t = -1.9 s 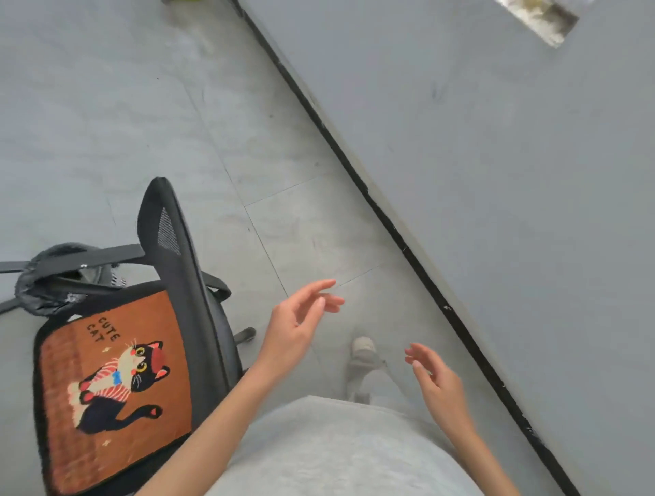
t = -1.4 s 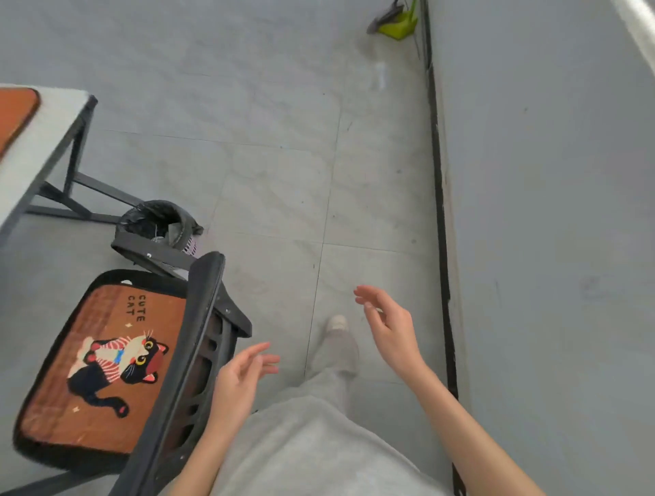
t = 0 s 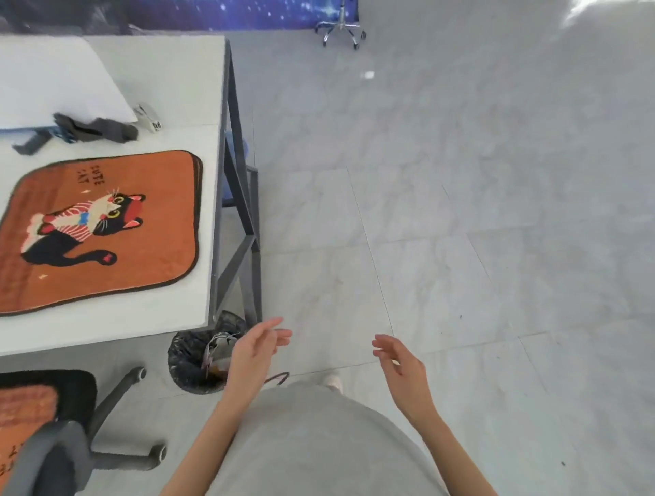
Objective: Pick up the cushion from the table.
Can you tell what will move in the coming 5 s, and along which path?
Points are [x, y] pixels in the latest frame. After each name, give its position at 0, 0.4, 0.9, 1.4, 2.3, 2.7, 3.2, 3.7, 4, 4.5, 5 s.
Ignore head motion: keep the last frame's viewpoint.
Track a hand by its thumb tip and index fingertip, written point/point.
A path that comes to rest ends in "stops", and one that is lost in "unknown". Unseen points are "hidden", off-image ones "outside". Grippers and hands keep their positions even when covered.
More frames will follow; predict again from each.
orange cat cushion: [97, 230] [97, 230] [97, 230] [97, 230] [115, 202] [114, 128] [215, 52] [284, 18] [274, 3] outside outside
left hand: [273, 333]/[286, 322] [289, 193]/[295, 186] [244, 237]/[240, 223] [107, 241]/[94, 252] [71, 210]/[70, 221] [98, 103]/[106, 105] [215, 32]/[218, 41] outside outside outside outside
right hand: [384, 353]/[373, 339] [378, 234]/[369, 223] [232, 149]/[220, 152] [142, 154]/[125, 154] [109, 153]/[89, 154] [117, 105]/[88, 100] [230, 42]/[213, 29] outside outside outside outside

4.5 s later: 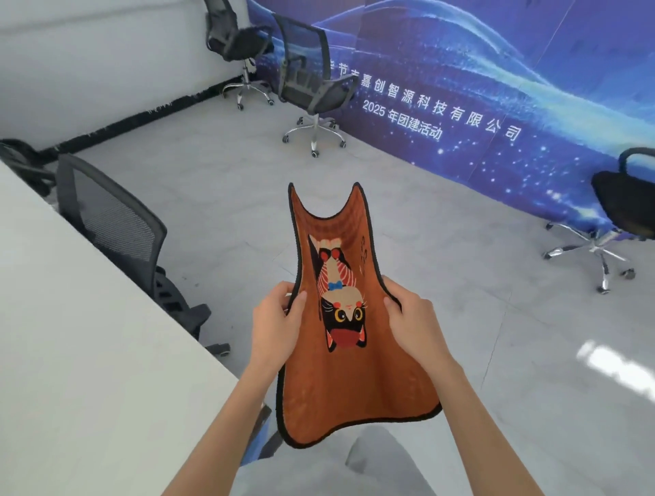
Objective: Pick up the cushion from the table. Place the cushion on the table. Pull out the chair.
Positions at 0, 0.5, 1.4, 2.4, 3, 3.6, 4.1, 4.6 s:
orange cat cushion: [343, 322] [267, 249] [58, 430] [86, 455] stops
black mesh office chair: [123, 245] [123, 245] [123, 245] [113, 218] [160, 224] [198, 207] [216, 191] [222, 182]
left hand: [304, 286]/[308, 287] [242, 233]/[249, 234] [50, 468]/outside [166, 211]/[137, 209] [208, 199]/[185, 191] [249, 160]/[226, 153] [261, 147]/[249, 147] [268, 139]/[257, 139]
right hand: [384, 290]/[373, 268] [264, 220]/[237, 216] outside [124, 188]/[126, 195] [173, 183]/[173, 179] [214, 144]/[206, 143] [241, 125]/[232, 120] [251, 116]/[243, 111]

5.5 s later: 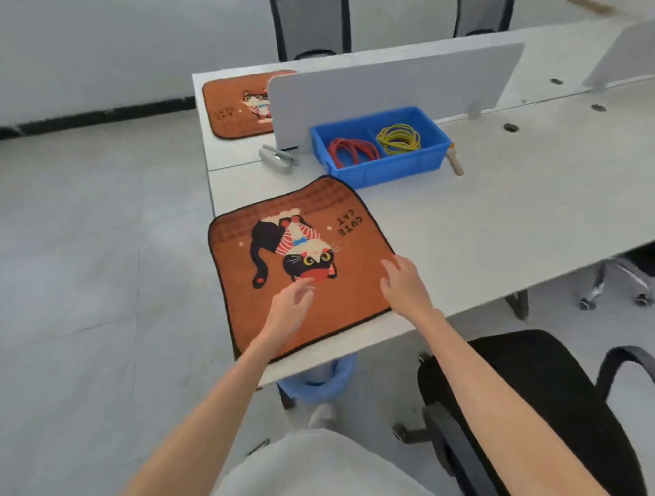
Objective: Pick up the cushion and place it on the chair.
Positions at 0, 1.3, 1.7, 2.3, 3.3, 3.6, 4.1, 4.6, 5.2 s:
orange cat cushion: [302, 264] [432, 322] [545, 414] [518, 405] [521, 418] [528, 417] [552, 416] [552, 416] hidden
left hand: [310, 290]/[314, 279] [451, 277]/[457, 282] [608, 368]/[607, 372] [504, 421]/[496, 415] [457, 396]/[464, 399] [474, 401]/[476, 400] [538, 384]/[554, 385] [417, 397]/[428, 379] outside
right hand: [385, 275]/[385, 257] [504, 314]/[500, 291] outside [546, 424]/[554, 419] [506, 489]/[514, 464] [508, 466]/[523, 461] [624, 459]/[635, 440] [536, 447]/[518, 418] outside

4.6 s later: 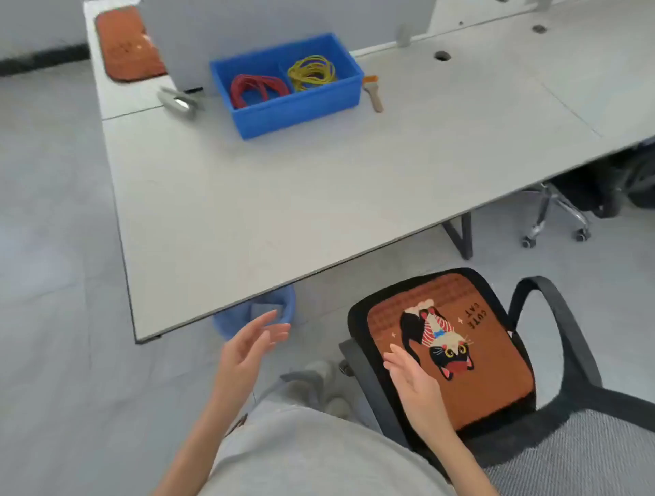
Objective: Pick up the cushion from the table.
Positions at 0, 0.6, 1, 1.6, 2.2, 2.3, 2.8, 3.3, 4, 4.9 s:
orange cat cushion: [125, 43] [125, 43] [125, 43] [125, 43] [125, 43] [125, 43] [125, 43] [173, 46] [161, 37] outside
left hand: [270, 331]/[280, 314] outside outside outside outside outside outside outside outside outside
right hand: [391, 368]/[384, 344] [61, 441]/[41, 436] outside outside outside [15, 80]/[16, 72] outside [157, 55]/[175, 57] [146, 32]/[154, 42] outside

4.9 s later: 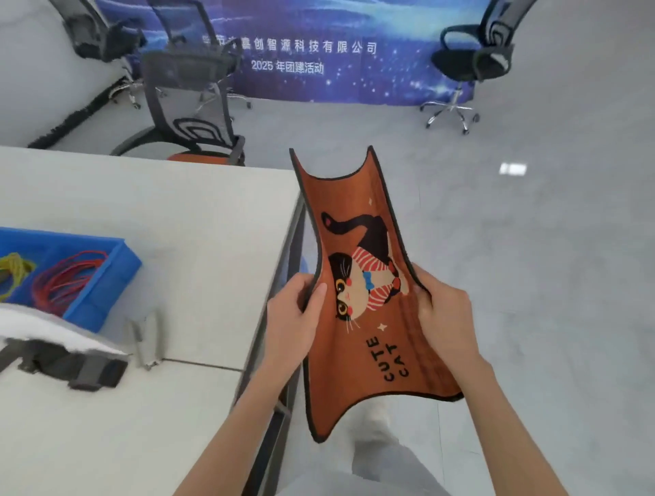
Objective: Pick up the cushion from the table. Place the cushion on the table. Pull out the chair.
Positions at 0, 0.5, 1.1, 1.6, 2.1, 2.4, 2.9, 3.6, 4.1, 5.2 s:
orange cat cushion: [363, 297] [391, 153] [365, 72] [309, 40] [235, 24] [196, 26] [115, 39] outside outside outside
left hand: [323, 280]/[325, 286] [365, 127]/[365, 133] [346, 46]/[350, 45] [297, 18]/[301, 16] [221, 1]/[223, 3] [181, 3]/[182, 5] [104, 13]/[106, 14] outside outside outside
right hand: [417, 282]/[399, 261] [427, 125]/[417, 118] [387, 42]/[380, 39] [319, 9]/[313, 9] outside outside [104, 3]/[94, 4] outside outside outside

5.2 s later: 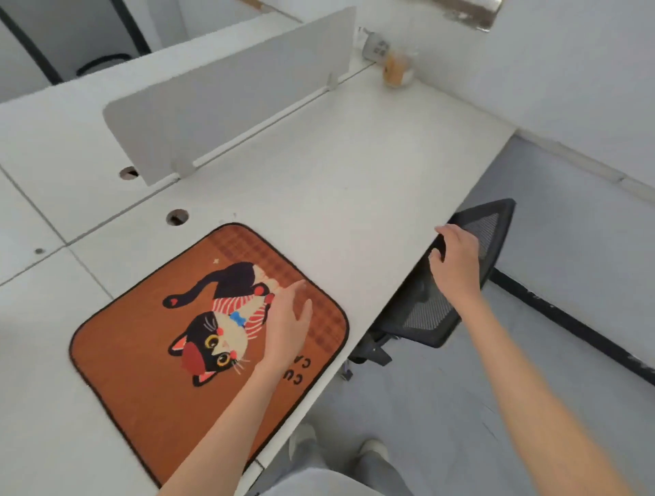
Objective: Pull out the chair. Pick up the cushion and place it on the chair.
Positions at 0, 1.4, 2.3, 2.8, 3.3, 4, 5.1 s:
orange cat cushion: [210, 343] [210, 343] [210, 343] [210, 343] [242, 338] [389, 302] [468, 336]
black mesh office chair: [435, 291] [481, 356] [446, 336] stops
left hand: [308, 299]/[303, 279] outside/[645, 448] [487, 373]/[485, 355] [154, 437]/[148, 416] [126, 418]/[102, 423] [321, 279]/[321, 277] [442, 342]/[442, 342]
right hand: [439, 250]/[439, 229] outside [565, 356]/[567, 330] [282, 322]/[273, 298] [277, 288]/[296, 260] [469, 281]/[471, 277] [520, 305]/[514, 300]

